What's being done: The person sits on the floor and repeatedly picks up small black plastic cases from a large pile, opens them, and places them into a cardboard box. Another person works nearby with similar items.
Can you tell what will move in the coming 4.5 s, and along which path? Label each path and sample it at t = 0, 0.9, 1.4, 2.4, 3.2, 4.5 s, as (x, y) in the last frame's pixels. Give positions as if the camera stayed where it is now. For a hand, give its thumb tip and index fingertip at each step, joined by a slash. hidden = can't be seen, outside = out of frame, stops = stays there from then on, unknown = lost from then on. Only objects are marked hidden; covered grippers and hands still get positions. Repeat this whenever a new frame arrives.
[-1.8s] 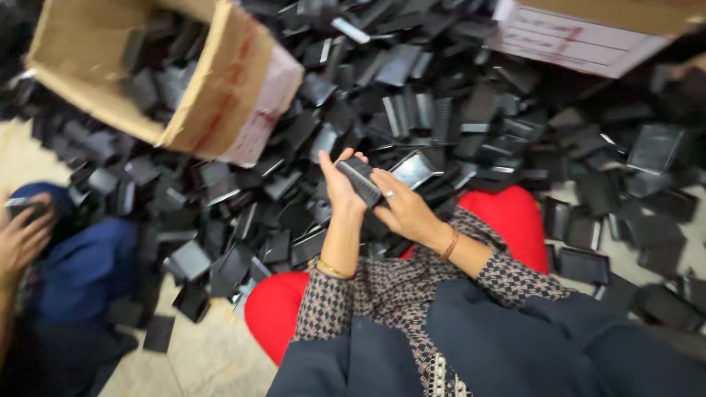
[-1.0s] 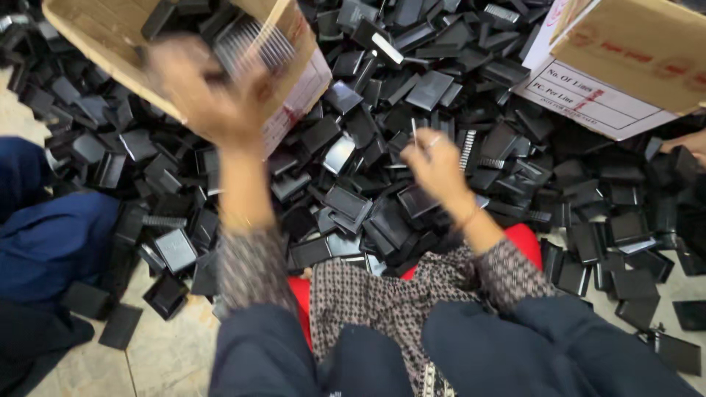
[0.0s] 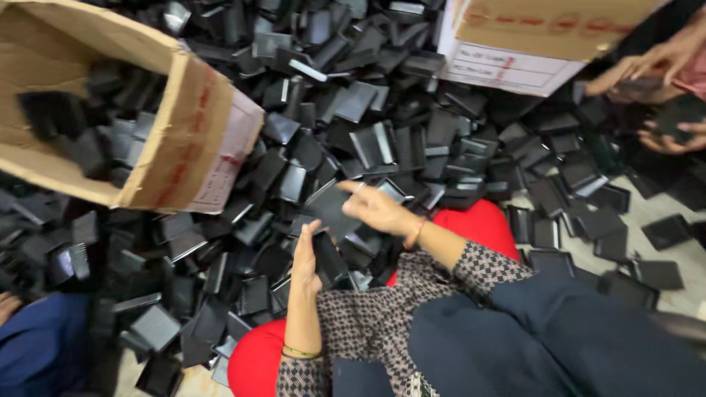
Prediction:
black plastic case half: (328, 258) (338, 241) (53, 123) hidden hidden hidden
black plastic case half: (331, 207) (331, 227) (48, 109) hidden hidden hidden
black plastic case half: hidden hidden hidden (308, 239) (323, 229) hidden
black plastic case half: hidden hidden hidden (346, 159) (332, 230) hidden
left hand: (306, 228)/(319, 224) (324, 217)/(310, 196) (149, 123)/(13, 141) (260, 226)/(291, 210) (328, 218)/(310, 196) (320, 233)/(327, 224)
right hand: (348, 207)/(343, 186) (352, 238)/(343, 210) (399, 144)/(413, 138) (345, 184)/(349, 156) (345, 235)/(336, 227) (370, 211)/(369, 200)

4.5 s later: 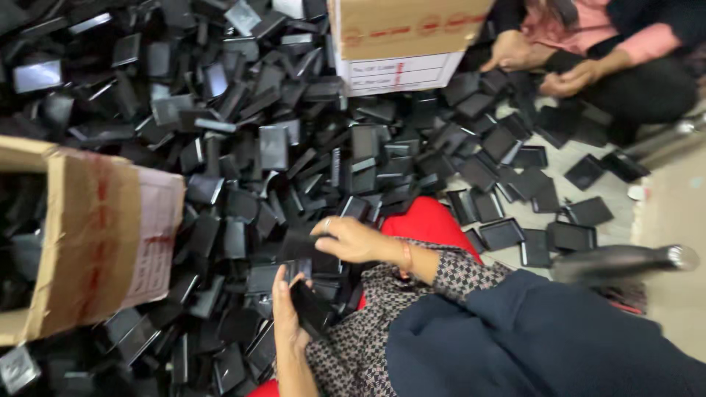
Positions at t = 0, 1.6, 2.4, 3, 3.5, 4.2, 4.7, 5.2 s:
black plastic case half: (311, 309) (297, 286) hidden hidden hidden hidden hidden hidden
black plastic case half: (306, 243) (297, 276) hidden hidden hidden hidden hidden hidden
black plastic case half: hidden hidden hidden (265, 332) (293, 354) (281, 318) (281, 321) hidden
left hand: (280, 283)/(286, 270) (276, 284)/(266, 268) (199, 357)/(179, 368) (230, 332)/(219, 325) (261, 339)/(264, 334) (231, 331)/(247, 291) (213, 341)/(247, 315) outside
right hand: (323, 244)/(318, 233) (319, 277)/(304, 265) (189, 252)/(177, 238) (300, 321)/(288, 307) (322, 216)/(319, 203) (307, 329)/(289, 305) (304, 330)/(285, 311) unknown

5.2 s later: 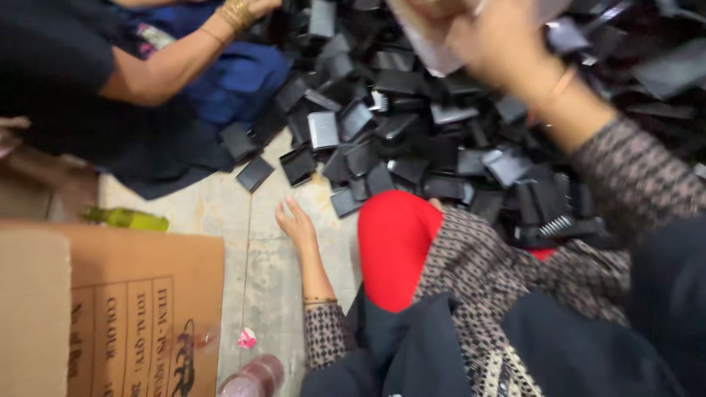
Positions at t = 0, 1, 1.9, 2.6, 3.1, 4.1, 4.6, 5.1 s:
left hand: (285, 187)/(270, 193) (312, 160)/(282, 166) (372, 111)/(370, 118) (554, 154)/(537, 136) (425, 176)/(420, 160) (410, 213)/(397, 184) (441, 172)/(428, 153) (619, 188)/(602, 139)

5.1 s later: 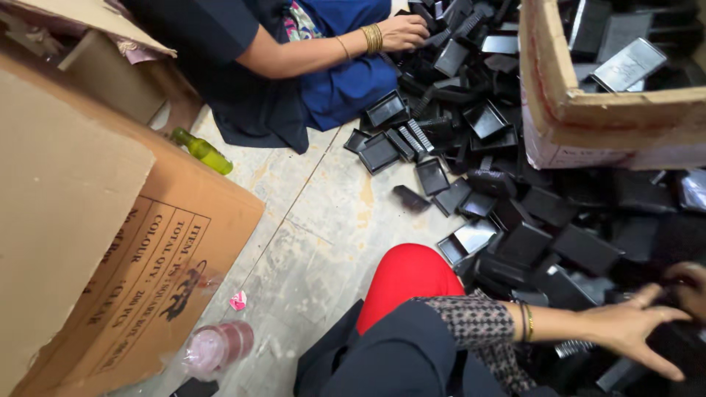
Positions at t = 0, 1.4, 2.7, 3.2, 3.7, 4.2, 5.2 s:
black plastic case half: hidden (519, 244) (581, 374) (483, 359) (476, 321) (492, 298) (529, 314)
black plastic case half: hidden hidden hidden hidden hidden (567, 330) (540, 326)
left hand: (668, 377)/(676, 314) (549, 215)/(549, 233) (596, 376)/(597, 341) (504, 319)/(510, 322) (479, 284)/(490, 285) (479, 246)/(513, 268) (546, 312)/(559, 273)
right hand: (634, 278)/(632, 254) (535, 270)/(528, 251) (589, 377)/(582, 368) (521, 374)/(536, 360) (533, 384)/(541, 377) (556, 336)/(582, 318) (549, 348)/(571, 327)

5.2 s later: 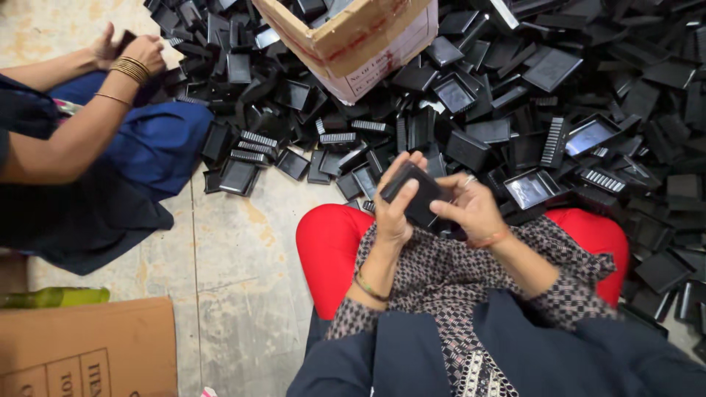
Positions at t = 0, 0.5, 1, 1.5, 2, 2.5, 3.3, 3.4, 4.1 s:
black plastic case half: hidden hidden (441, 208) (371, 211) (387, 206) (416, 193) hidden hidden hidden
black plastic case half: hidden hidden hidden (412, 171) (419, 165) (424, 196) hidden hidden hidden
left hand: (411, 181)/(403, 152) (350, 203)/(358, 199) (412, 198)/(409, 193) (339, 180)/(358, 177) (342, 178)/(376, 175) (397, 172)/(405, 163) (348, 164)/(352, 161) (349, 166)/(355, 165) (381, 165)/(391, 150)
right hand: (435, 205)/(436, 180) (404, 187)/(407, 153) (461, 210)/(460, 204) (418, 183)/(410, 166) (426, 188)/(422, 161) (419, 219)/(424, 187) (406, 29)/(419, 21) (406, 120)/(419, 110) (421, 175)/(421, 182)

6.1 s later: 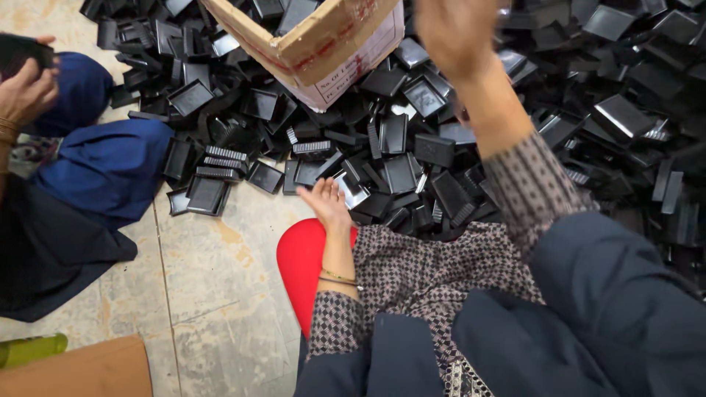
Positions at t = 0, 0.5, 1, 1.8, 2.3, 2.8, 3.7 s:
black plastic case half: hidden (390, 151) (374, 206) (375, 200) (381, 207) hidden hidden
left hand: (295, 187)/(323, 174) (351, 175)/(381, 188) (361, 171)/(364, 181) (339, 174)/(370, 168) (343, 174)/(364, 184) (316, 180)/(340, 176) (345, 177)/(341, 174)

